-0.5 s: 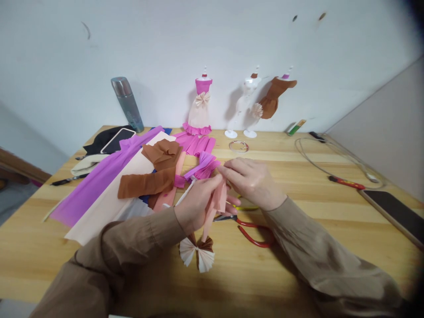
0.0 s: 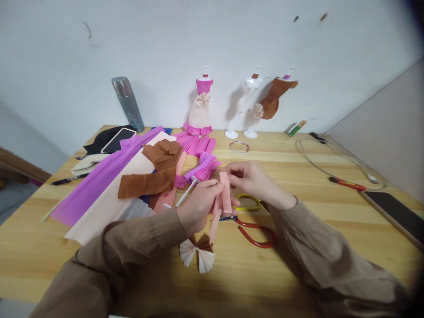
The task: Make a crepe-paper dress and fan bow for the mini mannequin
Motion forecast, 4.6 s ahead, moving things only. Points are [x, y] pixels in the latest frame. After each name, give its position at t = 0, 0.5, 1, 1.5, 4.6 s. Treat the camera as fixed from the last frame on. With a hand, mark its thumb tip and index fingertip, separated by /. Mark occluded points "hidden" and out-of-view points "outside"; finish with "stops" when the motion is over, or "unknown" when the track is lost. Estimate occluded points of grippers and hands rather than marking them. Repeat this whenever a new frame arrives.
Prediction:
peach crepe-paper strip: [225, 192] [226, 188] [230, 195] [235, 188] [225, 194]
brown crepe-paper piece: [149, 179] [149, 179] [149, 179] [149, 179] [128, 178]
purple crepe-paper sheet: [98, 180] [98, 180] [98, 180] [98, 180] [148, 161]
cream crepe-paper sheet: [109, 200] [109, 200] [109, 200] [109, 200] [105, 208]
left hand: [223, 186]/[229, 192] [213, 174]/[234, 188] [232, 195]/[234, 195] [236, 197]/[233, 198] [144, 161]/[141, 164]
right hand: [225, 176]/[222, 183] [231, 172]/[224, 176] [230, 169]/[221, 172] [234, 165]/[227, 166] [227, 173]/[219, 179]

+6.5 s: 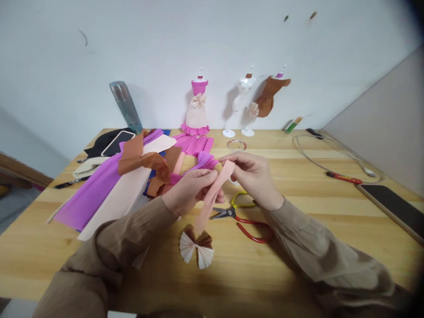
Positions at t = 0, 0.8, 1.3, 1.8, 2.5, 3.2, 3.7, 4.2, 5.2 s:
peach crepe-paper strip: [215, 191] [213, 199] [225, 195] [220, 201] [224, 187] [222, 193] [221, 194] [227, 188] [230, 185]
left hand: [224, 169]/[223, 184] [224, 179]/[224, 191] [231, 185]/[233, 198] [223, 180]/[224, 193] [231, 194]/[221, 199] [228, 185]/[223, 190] [226, 191]/[220, 196] [229, 202]/[221, 199] [231, 202]/[226, 199]
right hand: [226, 165]/[218, 165] [220, 172]/[213, 172] [225, 170]/[216, 175] [218, 175]/[213, 176] [226, 164]/[223, 169] [222, 174]/[220, 179] [222, 171]/[219, 173] [228, 165]/[224, 168] [223, 160]/[232, 171]

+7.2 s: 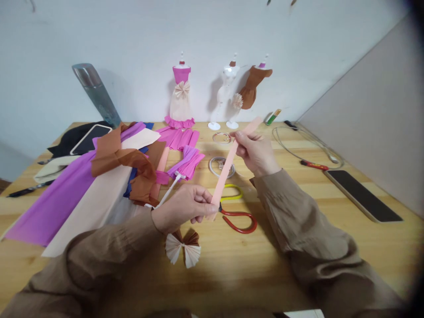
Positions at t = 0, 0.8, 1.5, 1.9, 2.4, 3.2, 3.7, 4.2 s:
peach crepe-paper strip: [227, 168] [208, 187] [209, 189] [205, 188] [212, 178] [215, 175] [215, 177] [210, 177]
left hand: [221, 209]/[212, 211] [214, 191]/[206, 194] [205, 174]/[207, 194] [209, 181]/[203, 198] [210, 191]/[206, 199] [211, 189]/[207, 198] [213, 196]/[209, 199] [211, 192]/[204, 195]
right hand: [233, 132]/[231, 136] [208, 171]/[197, 169] [207, 175]/[198, 171] [206, 171]/[196, 167] [207, 163]/[200, 154] [211, 152]/[217, 160] [211, 157]/[217, 165] [217, 173]/[210, 168]

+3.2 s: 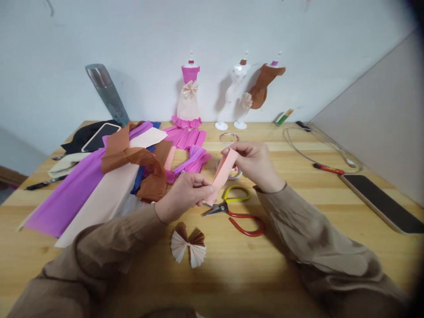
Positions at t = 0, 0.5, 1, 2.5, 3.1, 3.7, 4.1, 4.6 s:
peach crepe-paper strip: [223, 175] [223, 177] [218, 177] [217, 172] [214, 170] [217, 174] [213, 178] [212, 184]
left hand: [219, 189]/[214, 198] [220, 196]/[216, 199] [218, 192]/[211, 195] [214, 190]/[212, 191] [214, 187]/[213, 187] [217, 193]/[214, 194] [219, 183]/[213, 187] [214, 183]/[206, 196]
right hand: [219, 152]/[225, 160] [218, 156]/[225, 165] [225, 173]/[217, 168] [224, 141]/[218, 157] [210, 163]/[209, 167] [215, 157]/[215, 161] [212, 163]/[212, 166] [220, 154]/[220, 160]

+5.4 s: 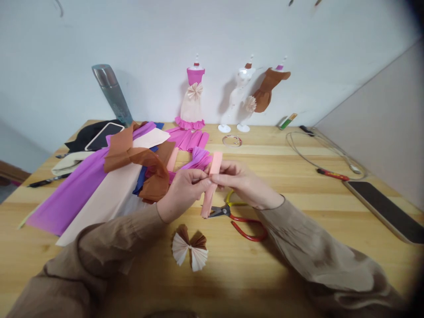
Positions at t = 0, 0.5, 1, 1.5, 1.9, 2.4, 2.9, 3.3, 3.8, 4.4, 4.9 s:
peach crepe-paper strip: [211, 184] [212, 181] [211, 186] [213, 184] [213, 183] [211, 183] [206, 184] [210, 182] [212, 177] [218, 165] [210, 171]
left hand: [215, 181]/[208, 192] [213, 182]/[210, 194] [210, 182]/[209, 188] [217, 189]/[214, 182] [207, 184]/[208, 183] [207, 169]/[205, 183] [204, 164]/[205, 182] [205, 170]/[204, 184] [211, 183]/[208, 193] [207, 171]/[205, 173] [213, 169]/[204, 183]
right hand: [212, 174]/[209, 177] [210, 174]/[214, 180] [210, 177]/[204, 179] [213, 175]/[202, 174] [215, 175]/[201, 175] [214, 176]/[202, 176] [208, 184]/[201, 176] [209, 175]/[208, 181] [212, 168]/[215, 177] [219, 162]/[219, 166] [214, 177]/[205, 176]

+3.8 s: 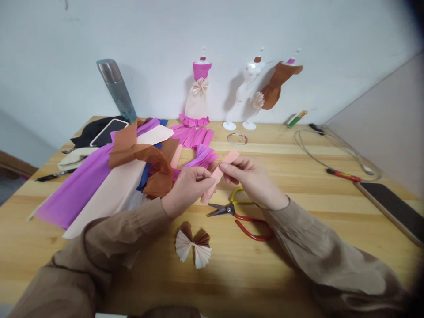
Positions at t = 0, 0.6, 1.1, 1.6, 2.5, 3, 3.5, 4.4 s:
peach crepe-paper strip: [217, 175] [224, 162] [216, 169] [218, 175] [214, 170] [213, 169] [216, 177] [221, 180]
left hand: [216, 181]/[213, 191] [213, 169]/[211, 171] [219, 166]/[210, 181] [219, 167]/[209, 176] [220, 169]/[212, 176] [218, 167]/[208, 174] [227, 180]/[212, 180] [226, 183]/[211, 196]
right hand: [217, 165]/[220, 174] [225, 160]/[225, 164] [220, 175]/[211, 174] [219, 182]/[207, 181] [214, 180]/[213, 188] [218, 177]/[216, 183] [212, 179]/[213, 178] [223, 167]/[225, 173]

